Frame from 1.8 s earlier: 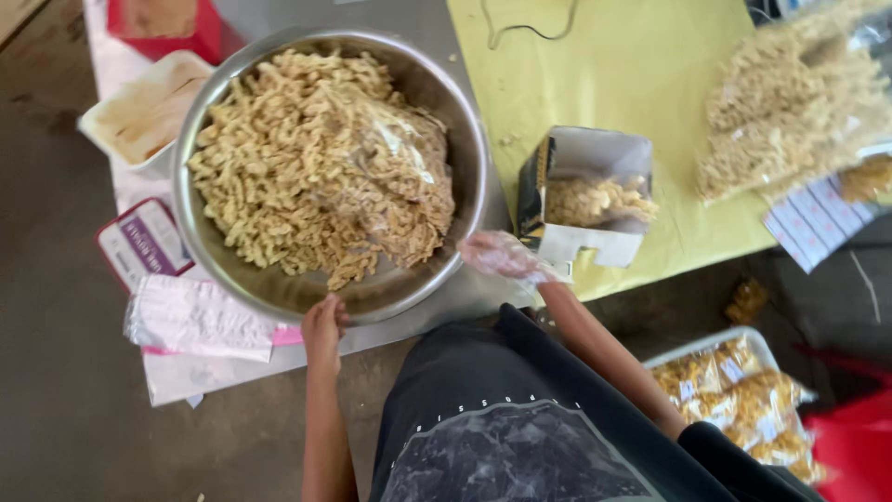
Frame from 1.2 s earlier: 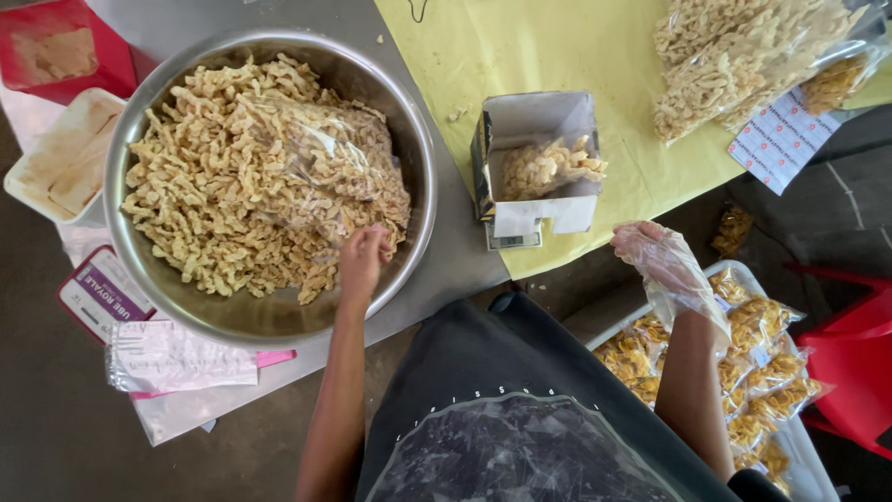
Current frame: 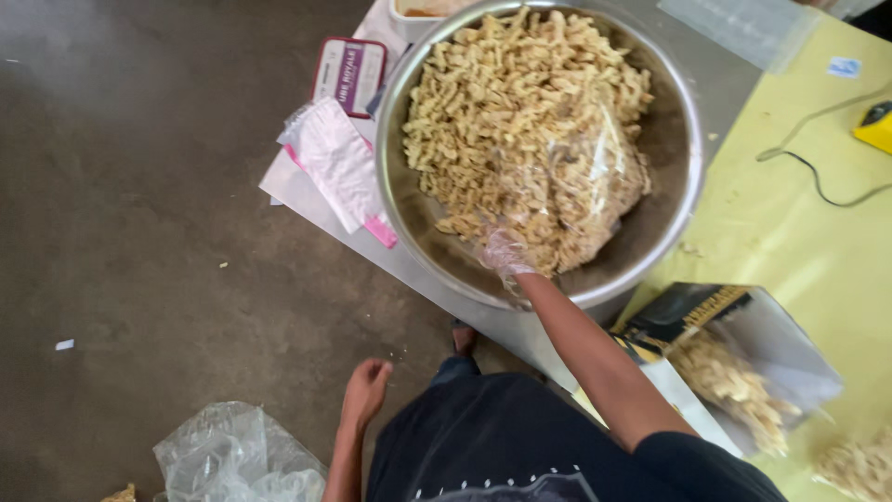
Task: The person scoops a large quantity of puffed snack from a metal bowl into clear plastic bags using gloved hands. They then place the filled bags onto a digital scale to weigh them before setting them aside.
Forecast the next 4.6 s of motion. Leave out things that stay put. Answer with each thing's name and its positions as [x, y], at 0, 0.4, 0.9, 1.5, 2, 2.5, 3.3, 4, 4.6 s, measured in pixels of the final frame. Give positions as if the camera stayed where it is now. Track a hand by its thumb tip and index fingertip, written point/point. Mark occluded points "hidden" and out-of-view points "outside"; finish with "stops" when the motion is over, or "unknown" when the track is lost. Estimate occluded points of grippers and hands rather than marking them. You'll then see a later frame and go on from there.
clear plastic bag of puffed snacks: [728, 383] [728, 383] [728, 383] [728, 383] [728, 383] [728, 383] [728, 383] [818, 410] [511, 364]
left hand: [388, 363]/[385, 364] [357, 395]/[359, 404] [386, 344]/[389, 349] [453, 343]/[442, 354] [525, 343]/[507, 340] [521, 346]/[505, 341] [698, 372]/[697, 364] [801, 401]/[819, 378] [469, 394]/[513, 328]
right hand: [481, 246]/[484, 234] [456, 235]/[451, 220] [529, 245]/[535, 233] [853, 450]/[848, 438] [784, 428]/[803, 418] [827, 434]/[844, 420] outside outside [691, 329]/[689, 312]

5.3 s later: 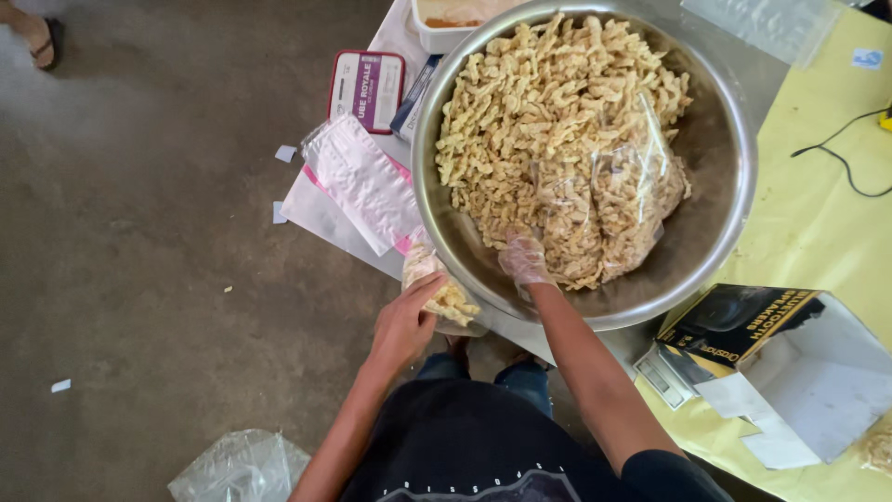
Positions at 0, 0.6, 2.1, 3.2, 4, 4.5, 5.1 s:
clear plastic bag of puffed snacks: [440, 289] [439, 287] [660, 375] outside outside stops
clear plastic bag of puffed snacks: [636, 184] [636, 184] [636, 184] [636, 184] [636, 184] [663, 179] outside
left hand: [425, 310]/[441, 274] [408, 299]/[419, 264] [732, 413]/[775, 381] outside [631, 164]/[620, 165] [665, 179]/[661, 181] outside
right hand: [504, 248]/[508, 240] [497, 248]/[498, 244] [758, 420]/[755, 397] outside [824, 452]/[813, 442] [763, 455]/[747, 448] [842, 486]/[827, 473]

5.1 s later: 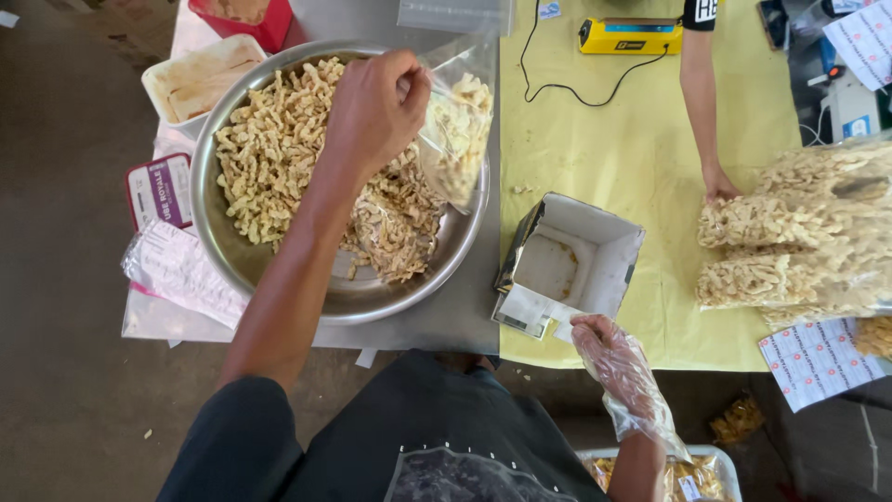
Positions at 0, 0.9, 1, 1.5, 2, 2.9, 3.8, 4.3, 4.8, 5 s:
clear plastic bag of puffed snacks: [454, 132] [311, 155] [280, 170] [184, 202] [98, 160] [169, 189] [245, 230] [240, 214] [283, 188] [371, 172]
left hand: [420, 77]/[417, 89] [253, 115]/[279, 98] [226, 136]/[255, 110] [114, 184]/[151, 144] outside/[25, 100] [111, 213]/[129, 164] [232, 251]/[220, 205] [244, 253]/[220, 205] [253, 203]/[256, 150] [328, 179]/[355, 105]
right hand: [576, 331]/[572, 328] [560, 307]/[554, 303] [538, 301]/[534, 296] [374, 288]/[373, 286] [215, 207]/[190, 196] [346, 228]/[333, 229] [293, 149]/[272, 145] [231, 175]/[231, 168] [377, 245]/[377, 236] [426, 302]/[424, 295]

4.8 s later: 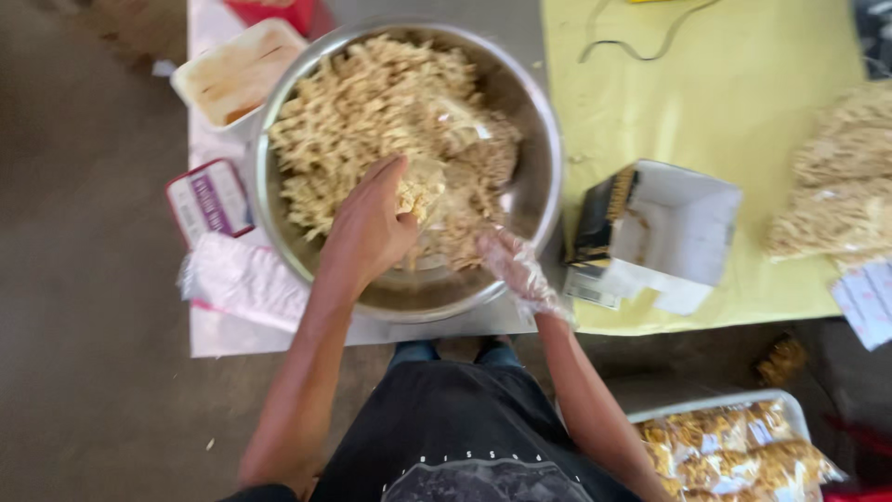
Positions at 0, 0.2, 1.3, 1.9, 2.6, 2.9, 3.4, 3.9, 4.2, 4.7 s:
clear plastic bag of puffed snacks: [422, 195] [558, 175] [677, 258] [654, 250] [654, 250] [654, 250] [654, 250] [654, 250] [654, 250] [669, 254]
large steel bowl of puffed snacks: [406, 170] [406, 170] [406, 170] [406, 170] [423, 171] [441, 169] [440, 170] [438, 158] stops
left hand: [405, 215]/[401, 158] [536, 188]/[566, 106] [683, 261]/[724, 240] [495, 259]/[493, 245] [337, 278]/[348, 288] [390, 309]/[399, 319] [399, 313]/[409, 326] [393, 312]/[387, 318] [577, 275]/[579, 268] [651, 267]/[680, 235]
right hand: [487, 241]/[481, 231] [548, 295]/[536, 288] [698, 350]/[682, 345] [571, 309]/[559, 301] [443, 297]/[445, 279] [417, 271]/[432, 224] [433, 279]/[435, 276] [517, 235]/[519, 221] [712, 263]/[719, 249] [695, 253]/[722, 240]

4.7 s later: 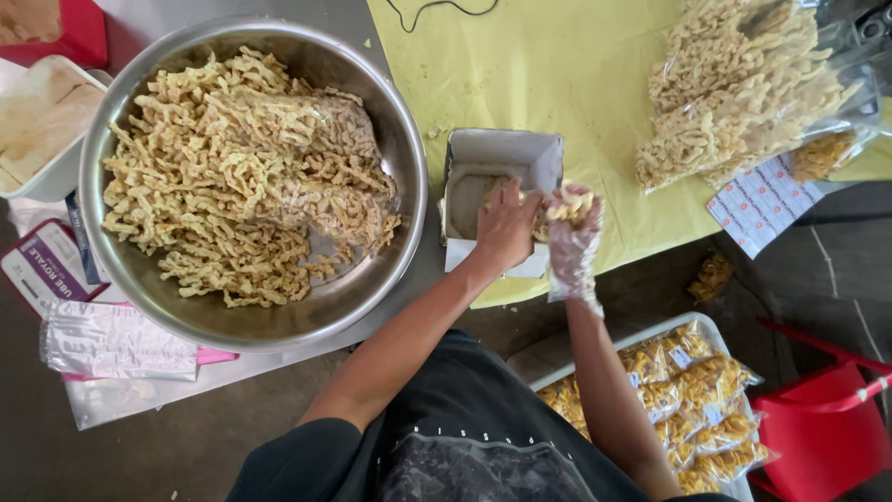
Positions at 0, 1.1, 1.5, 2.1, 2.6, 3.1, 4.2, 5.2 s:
clear plastic bag of puffed snacks: [532, 213] [524, 208] [524, 208] [524, 208] [524, 208] [524, 208] [524, 208] [524, 191]
left hand: [520, 231]/[539, 192] [378, 279]/[378, 266] [254, 389]/[255, 382] [271, 335]/[273, 325] [341, 302]/[342, 299] [429, 287]/[427, 278] [448, 265]/[453, 256] [522, 224]/[534, 189]
right hand: [552, 209]/[570, 190] [404, 257]/[408, 254] [350, 289]/[344, 259] [342, 276]/[341, 263] [567, 223]/[563, 219] [560, 211]/[553, 201] [558, 254]/[562, 242] [530, 220]/[531, 211]

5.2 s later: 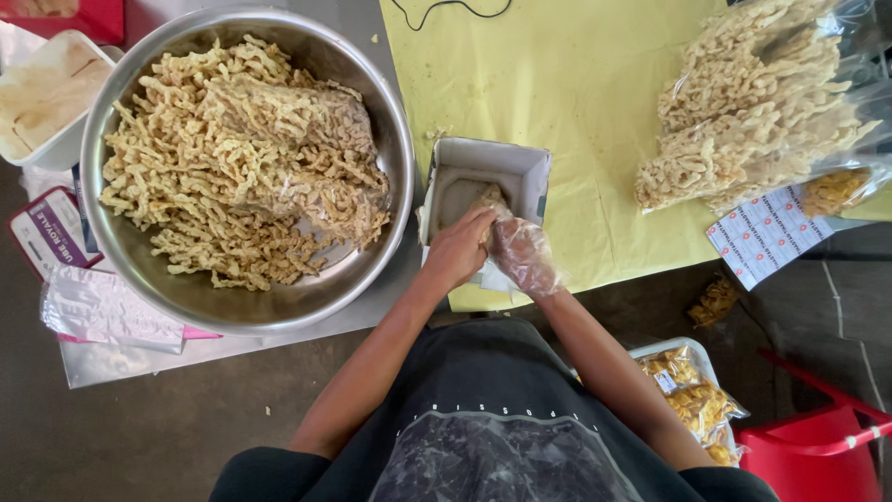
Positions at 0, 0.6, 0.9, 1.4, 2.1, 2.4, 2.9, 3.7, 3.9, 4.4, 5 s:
clear plastic bag of puffed snacks: [492, 209] [494, 225] [500, 213] [662, 138] [723, 96] [710, 113] [710, 113] [710, 113] hidden hidden hidden
clear plastic bag of puffed snacks: [332, 206] [332, 206] [332, 206] [332, 206] [332, 206] [332, 206] [332, 206] [336, 204] [307, 199] [264, 180] [558, 207]
left hand: [480, 245]/[495, 212] [476, 249]/[489, 214] [510, 245]/[520, 224] [730, 115]/[766, 50] [724, 97]/[738, 61] [673, 71]/[666, 45] [291, 175]/[283, 174] [295, 203]/[296, 208] [289, 208]/[284, 207] [253, 182]/[251, 170] [500, 157]/[508, 159]
right hand: [494, 239]/[497, 230] [520, 240]/[521, 240] [501, 234]/[494, 207] [720, 298]/[710, 294] [652, 326]/[643, 321] [658, 296]/[651, 290] [581, 248]/[580, 241] [502, 287]/[503, 277] [498, 284]/[498, 272] [518, 268]/[517, 253] [541, 259]/[568, 209]

